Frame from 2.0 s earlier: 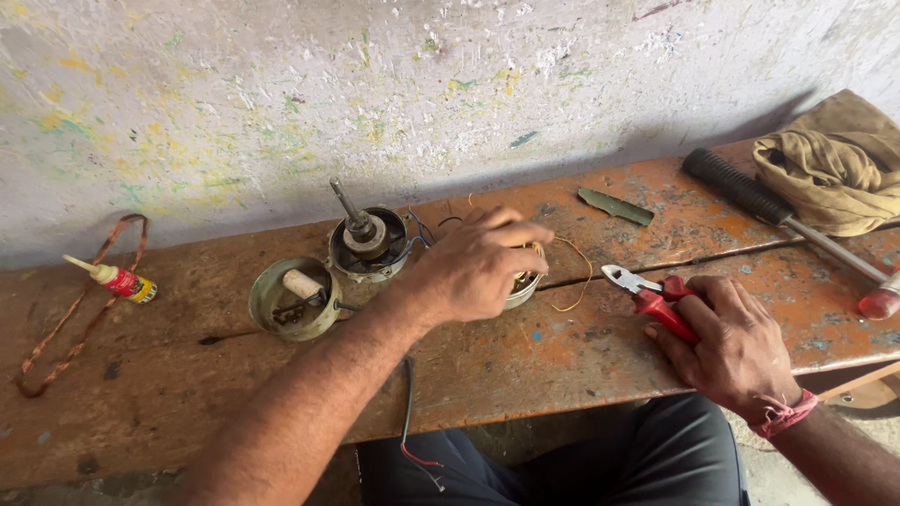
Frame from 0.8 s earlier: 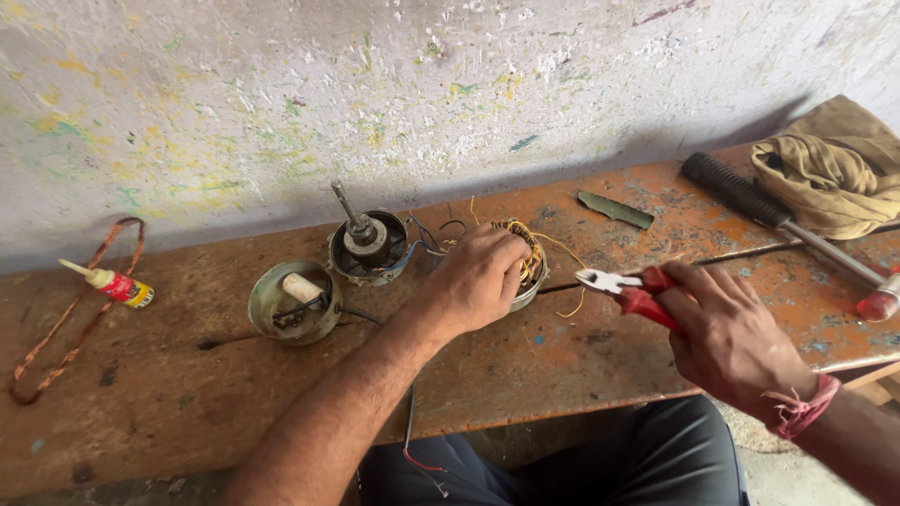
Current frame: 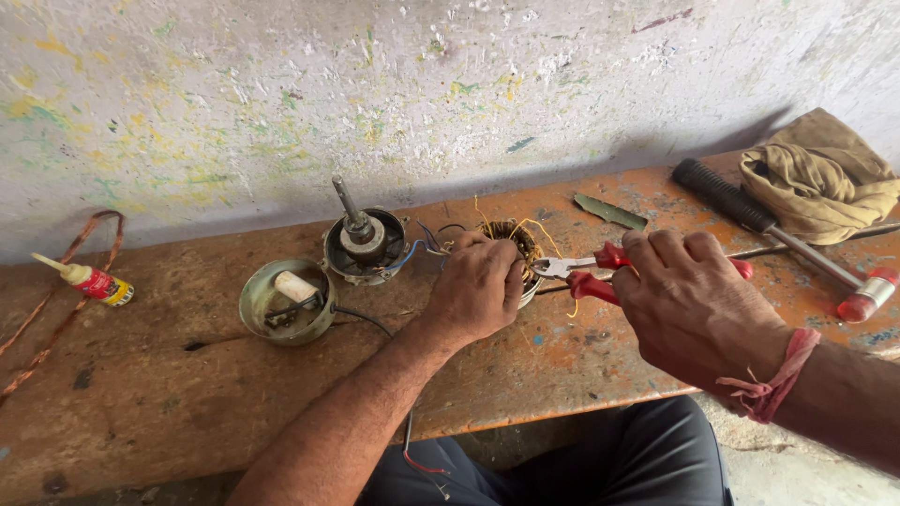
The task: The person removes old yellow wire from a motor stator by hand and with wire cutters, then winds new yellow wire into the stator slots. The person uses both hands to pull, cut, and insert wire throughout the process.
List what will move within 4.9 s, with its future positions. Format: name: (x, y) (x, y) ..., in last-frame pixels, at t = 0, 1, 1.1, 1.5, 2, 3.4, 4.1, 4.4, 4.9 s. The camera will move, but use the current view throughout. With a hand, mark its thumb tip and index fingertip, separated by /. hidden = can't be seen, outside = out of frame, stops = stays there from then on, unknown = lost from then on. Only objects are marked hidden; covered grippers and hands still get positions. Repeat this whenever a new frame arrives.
red-handled wire cutters: (598, 273) (592, 279) (592, 280) (584, 278) (565, 272) (571, 271) (672, 292) (672, 286) hidden
left hand: (519, 266)/(512, 272) (522, 264)/(516, 269) (521, 264)/(516, 268) (519, 265)/(516, 270) (521, 265)/(517, 272) (519, 257)/(515, 265) (511, 254)/(516, 239) (514, 245)/(512, 236) (487, 252)/(499, 230)
right hand: (644, 305)/(626, 269) (628, 312)/(631, 275) (629, 313)/(632, 280) (617, 308)/(624, 279) (609, 296)/(628, 267) (613, 290)/(619, 262) (672, 329)/(689, 300) (663, 313)/(679, 281) (528, 272)/(527, 263)

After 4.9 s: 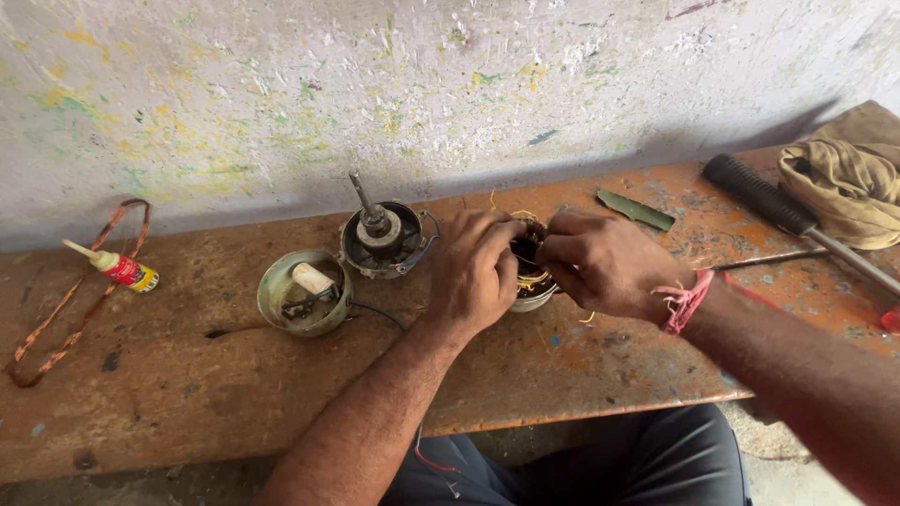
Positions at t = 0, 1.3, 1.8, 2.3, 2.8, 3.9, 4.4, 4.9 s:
piece of yellow wire: hidden hidden hidden hidden hidden hidden (567, 267) (619, 337)
left hand: (504, 249)/(517, 227) (525, 245)/(527, 235) (514, 267)/(524, 264) (519, 274)/(527, 266) stops
right hand: (546, 271)/(545, 262) (582, 255)/(589, 243) (554, 276)/(564, 276) (545, 265)/(567, 261) (582, 274)/(595, 260) (592, 268)/(604, 245) (583, 278)/(580, 274) (658, 333)/(663, 354)

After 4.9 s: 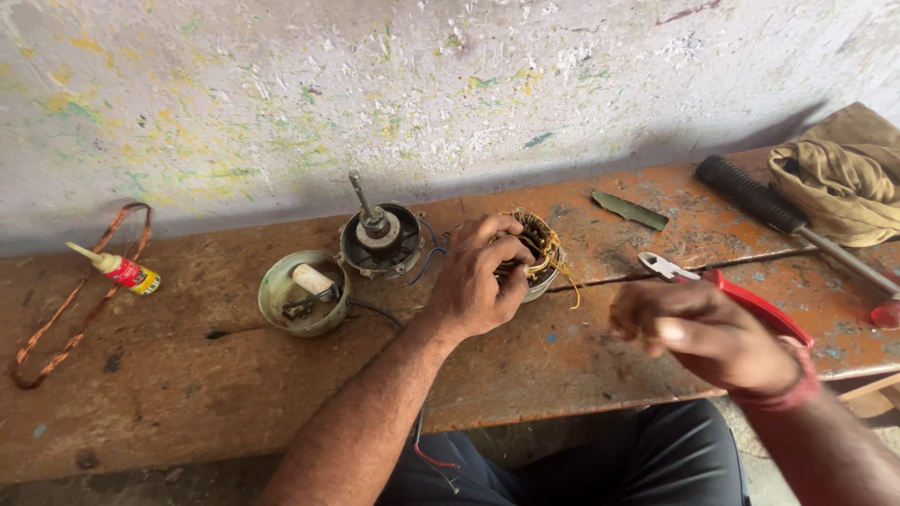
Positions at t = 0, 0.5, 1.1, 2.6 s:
piece of yellow wire: (615, 335) (669, 379) (720, 235) (720, 235)
left hand: (518, 272)/(523, 262) (518, 271)/(518, 261) (544, 254)/(538, 259) (534, 250)/(531, 250)
right hand: (651, 329)/(657, 350) (803, 289)/(769, 317) (615, 246)/(613, 218) (553, 222)/(546, 220)

